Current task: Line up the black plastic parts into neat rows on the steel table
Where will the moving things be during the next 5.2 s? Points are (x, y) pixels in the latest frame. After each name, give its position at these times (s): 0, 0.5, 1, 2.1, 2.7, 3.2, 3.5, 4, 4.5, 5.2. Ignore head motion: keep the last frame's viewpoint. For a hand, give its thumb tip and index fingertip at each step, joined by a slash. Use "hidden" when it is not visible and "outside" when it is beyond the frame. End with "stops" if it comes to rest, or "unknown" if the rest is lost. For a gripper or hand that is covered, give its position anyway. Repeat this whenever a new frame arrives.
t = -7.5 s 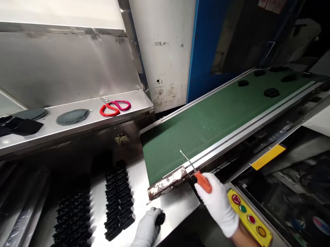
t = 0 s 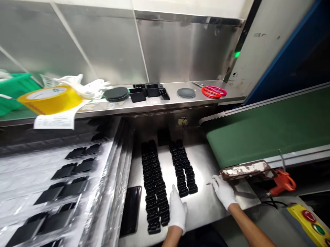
small bunch of black plastic parts: (157, 214) (157, 214) (156, 215) (160, 216) (194, 212) (194, 213) (194, 213) (194, 214) (195, 215) (188, 221)
left hand: (181, 201)/(172, 184) (154, 237)/(138, 227) (152, 231)/(146, 210) (161, 228)/(151, 198) (193, 220)/(185, 192) unknown
right hand: (213, 180)/(212, 179) (174, 232)/(176, 201) unknown

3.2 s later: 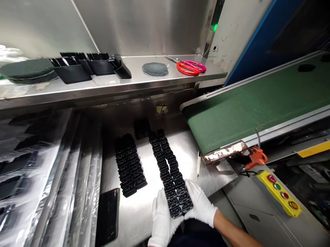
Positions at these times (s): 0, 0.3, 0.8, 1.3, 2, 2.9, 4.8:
small bunch of black plastic parts: (179, 204) (179, 204) (180, 204) (181, 204) (174, 211) (177, 186) (177, 186)
double row of black plastic parts: (129, 165) (129, 165) (129, 165) (129, 165) (129, 165) (130, 175) (125, 165)

